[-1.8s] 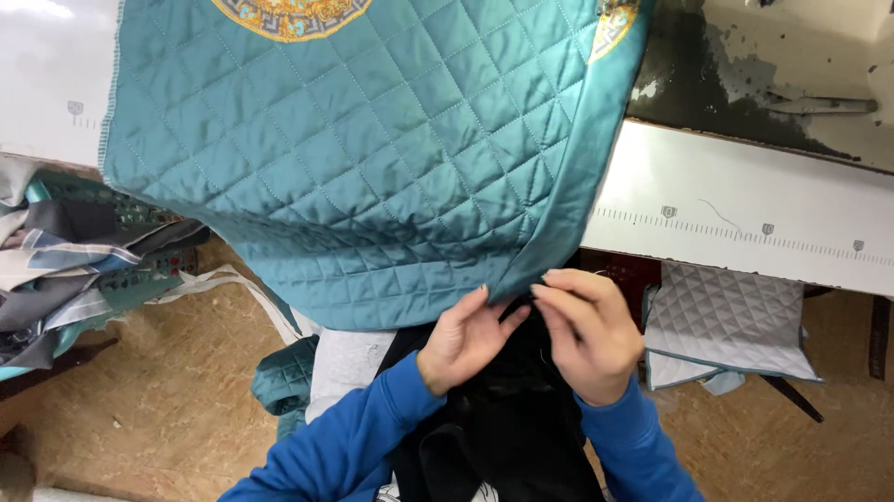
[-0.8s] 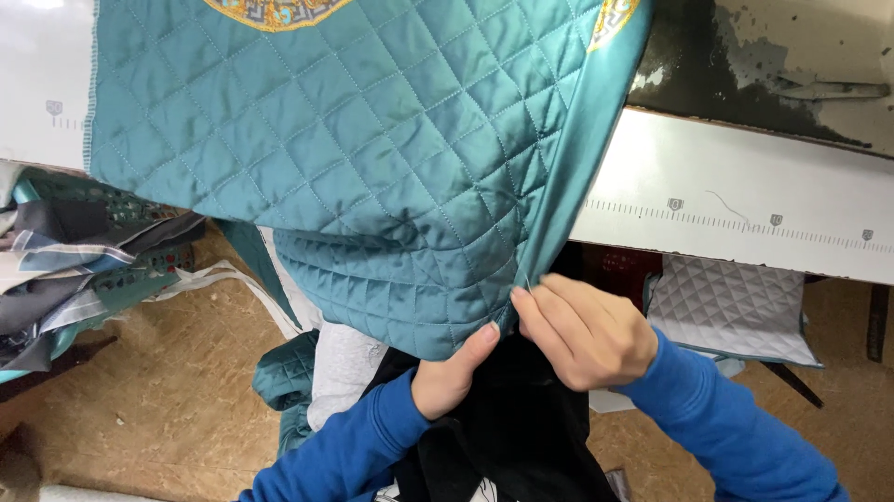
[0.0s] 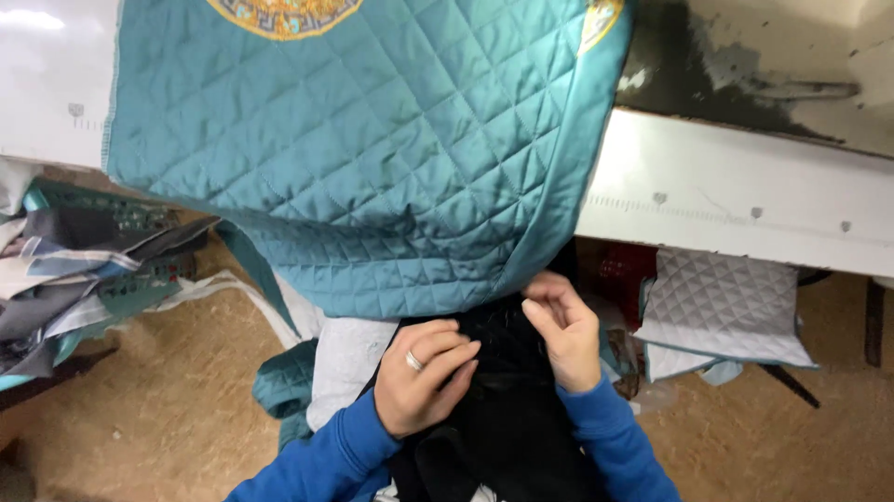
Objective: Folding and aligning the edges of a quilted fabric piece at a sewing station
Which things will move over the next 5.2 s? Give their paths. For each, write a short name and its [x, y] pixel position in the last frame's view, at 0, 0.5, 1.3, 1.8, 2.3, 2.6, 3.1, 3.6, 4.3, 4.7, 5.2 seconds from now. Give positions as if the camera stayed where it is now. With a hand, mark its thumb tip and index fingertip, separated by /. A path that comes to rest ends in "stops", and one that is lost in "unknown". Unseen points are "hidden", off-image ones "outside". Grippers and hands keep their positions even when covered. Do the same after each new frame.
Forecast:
teal quilted fabric with gold medallions: [370, 146] [359, 142] [338, 147] [339, 146] [358, 161] [370, 155] [368, 158] stops
left hand: [472, 360]/[477, 342] [406, 285]/[416, 282] [398, 290]/[422, 288] [422, 318]/[436, 293] [473, 356]/[492, 308] [481, 324]/[488, 288] [494, 298]/[497, 254] [492, 288]/[502, 257] [488, 286]/[505, 258] [488, 285]/[503, 255] [488, 280]/[503, 251]
right hand: [523, 308]/[524, 296] [480, 352]/[500, 356] [452, 289]/[453, 276] [441, 363]/[439, 360] [454, 391]/[451, 385] [554, 312]/[566, 307] [494, 324]/[494, 316] [492, 335]/[491, 326] [489, 323]/[488, 317] [486, 356]/[486, 353] [491, 333]/[490, 325]

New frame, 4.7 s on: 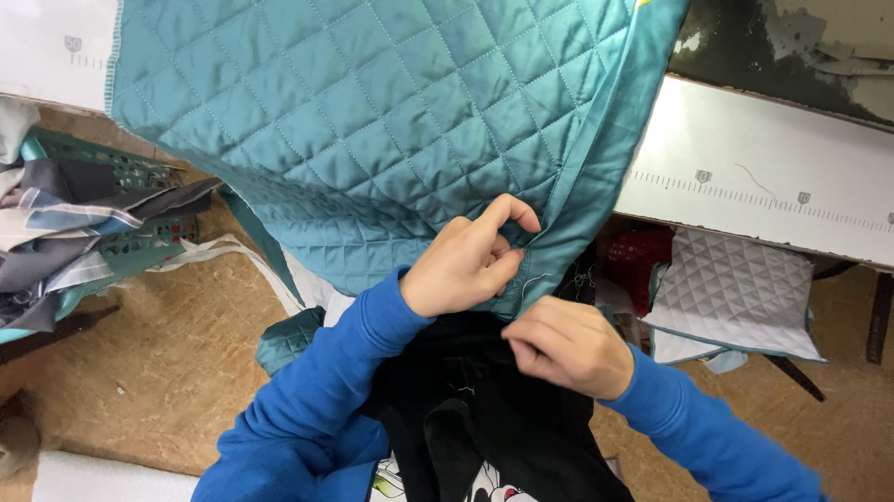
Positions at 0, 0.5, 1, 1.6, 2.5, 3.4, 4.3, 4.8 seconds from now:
teal quilted fabric with gold medallions: [391, 119] [390, 116] [393, 115] [381, 121] [333, 175] [319, 166] [353, 130] [302, 187]
left hand: [515, 258]/[533, 228] [515, 254]/[533, 223] [515, 256]/[529, 227] [466, 338]/[472, 327] [359, 358]/[367, 381] [345, 354]/[344, 392] [349, 329]/[313, 332] [304, 413]/[315, 425]
right hand: [511, 334]/[510, 330] [515, 310]/[515, 301] [501, 321]/[501, 325] [499, 318]/[497, 294] [430, 337]/[424, 327] [408, 344]/[408, 335] [410, 356]/[425, 350] [380, 382]/[365, 379]

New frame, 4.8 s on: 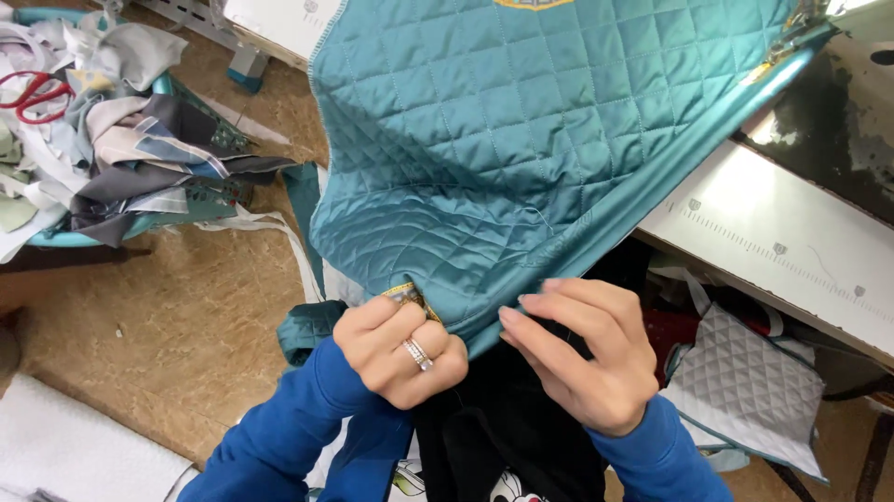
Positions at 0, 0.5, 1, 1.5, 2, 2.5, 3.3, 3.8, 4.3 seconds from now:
teal quilted fabric with gold medallions: [510, 146] [520, 148] [510, 145] [515, 136] [513, 135] [491, 166] [508, 168] [515, 149] [499, 147]
left hand: [452, 331]/[442, 352] [454, 336]/[447, 349] [457, 337]/[444, 349] [422, 322]/[425, 326] [400, 317]/[416, 303] [435, 343]/[436, 375] [462, 341]/[405, 380] [435, 287]/[403, 328] [352, 344]/[376, 325]
right hand: [514, 325]/[509, 316] [523, 328]/[505, 297] [506, 332]/[507, 304] [465, 345]/[453, 356] [441, 356]/[448, 356] [465, 364]/[461, 356] [493, 440]/[493, 429] [402, 403]/[400, 409] [460, 371]/[463, 360]

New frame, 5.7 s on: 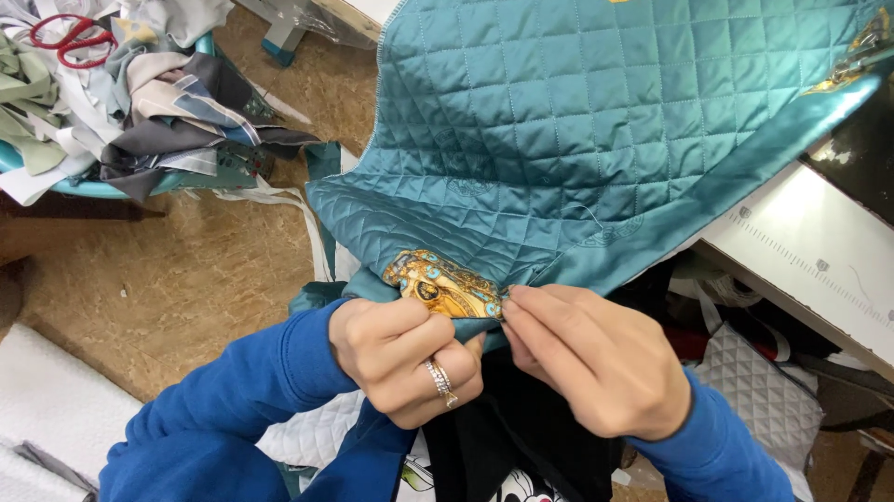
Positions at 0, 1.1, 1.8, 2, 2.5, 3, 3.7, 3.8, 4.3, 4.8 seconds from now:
teal quilted fabric with gold medallions: [573, 139] [574, 124] [538, 162] [545, 163] [558, 158] [586, 152] [578, 120] [592, 119] [602, 126] [604, 131]
left hand: [486, 345]/[462, 355] [386, 289]/[402, 274] [429, 330]/[391, 372] [443, 339]/[389, 368] [475, 320]/[418, 355] [512, 405]/[484, 380] [672, 321]/[648, 298] [686, 337]/[672, 330] [648, 363]/[617, 357] [656, 366]/[665, 333]
right hand: [514, 342]/[515, 311] [391, 372]/[385, 383] [450, 377]/[453, 368] [469, 366]/[466, 346] [489, 403]/[489, 394] [517, 351]/[509, 360] [654, 290]/[662, 281] [661, 299]/[663, 298] [677, 342]/[701, 386] [686, 347]/[702, 391]

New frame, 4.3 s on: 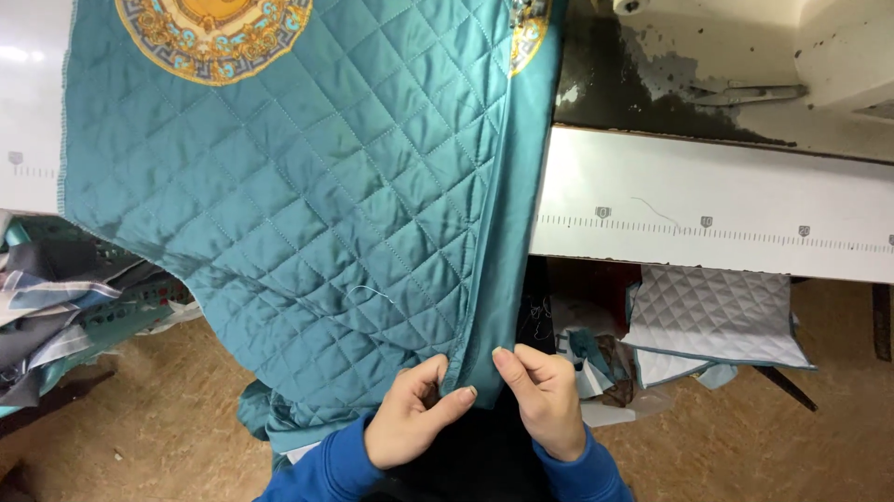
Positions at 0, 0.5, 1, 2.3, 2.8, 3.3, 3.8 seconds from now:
teal quilted fabric with gold medallions: [321, 188] [314, 200] [316, 194] [323, 169] [313, 157] [316, 119] [332, 92]
left hand: [472, 393]/[441, 400] [459, 407]/[457, 370] [478, 395]/[475, 404] [501, 404]/[488, 397] [462, 396]/[471, 400] [470, 256]/[458, 235] outside
right hand: [498, 353]/[535, 388] [506, 357]/[533, 395] [505, 356]/[538, 394] [508, 361]/[468, 325] [492, 360]/[462, 328] [490, 344]/[475, 313] [500, 345]/[471, 324]

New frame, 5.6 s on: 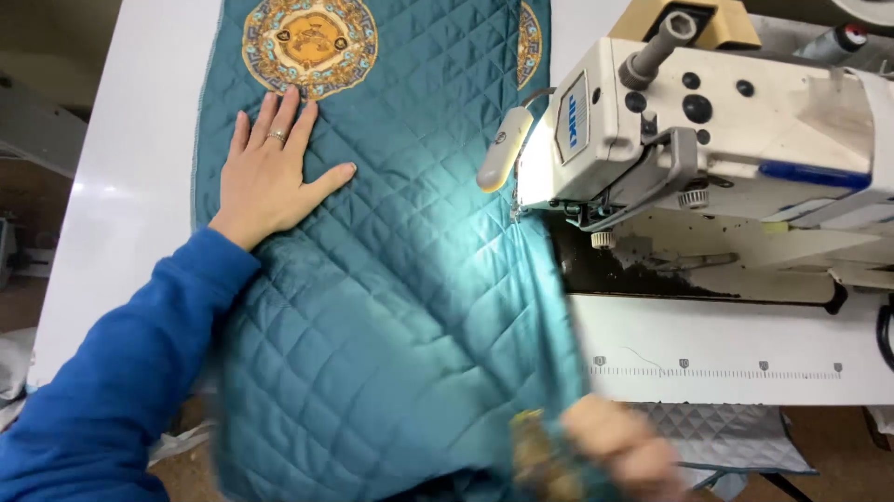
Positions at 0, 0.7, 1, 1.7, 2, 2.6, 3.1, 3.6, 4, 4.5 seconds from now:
teal quilted fabric with gold medallions: [384, 244] [361, 269] [361, 288] [364, 305] [364, 318] [364, 327] [372, 360] [370, 376] [362, 373] [359, 373]
left hand: [351, 168]/[313, 104] [484, 439]/[468, 446] [513, 460]/[491, 448] [513, 488]/[499, 430] [501, 493]/[495, 437] outside/[449, 495] outside outside outside outside
right hand: [604, 476]/[602, 483] [592, 258]/[612, 289] [629, 486]/[627, 501] [589, 448]/[583, 441] [550, 428]/[551, 444] [477, 490]/outside outside outside outside outside

